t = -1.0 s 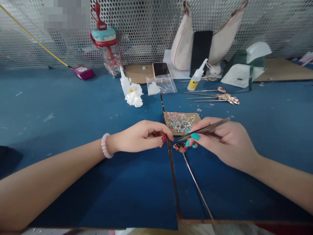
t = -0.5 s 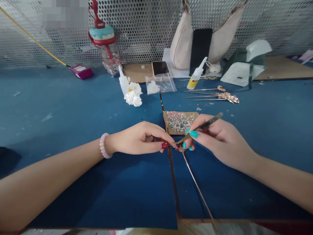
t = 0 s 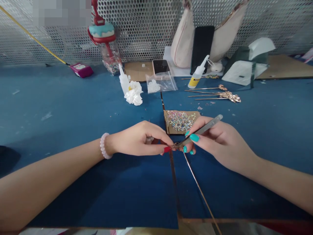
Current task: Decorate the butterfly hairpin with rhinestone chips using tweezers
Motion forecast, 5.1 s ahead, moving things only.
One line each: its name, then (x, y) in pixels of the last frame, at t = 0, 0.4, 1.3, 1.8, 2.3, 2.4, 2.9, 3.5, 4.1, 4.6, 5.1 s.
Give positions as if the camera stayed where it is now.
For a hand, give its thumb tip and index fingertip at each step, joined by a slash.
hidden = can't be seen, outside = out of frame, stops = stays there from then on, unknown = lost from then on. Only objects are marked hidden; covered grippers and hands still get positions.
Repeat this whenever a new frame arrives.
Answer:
metal tweezers: (201, 131) (202, 132) (203, 150) (204, 148) (204, 148) (204, 148) (201, 151) (204, 145) (202, 145) (201, 145) (236, 103)
left hand: (167, 148)/(174, 151) (168, 147)/(171, 150) (160, 147)/(162, 151) (157, 147)/(160, 151) (160, 147)/(163, 153) (161, 148)/(163, 153) (155, 150)/(156, 154) (160, 145)/(155, 152) (165, 149)/(163, 157) (165, 152)/(161, 158) (164, 149)/(164, 157)
right hand: (187, 137)/(192, 137) (187, 137)/(193, 140) (185, 149)/(189, 153) (187, 149)/(191, 151) (187, 150)/(190, 152) (187, 150)/(190, 153) (184, 153)/(187, 155) (188, 147)/(190, 149) (185, 147)/(189, 150) (185, 147)/(187, 150) (214, 108)/(215, 107)

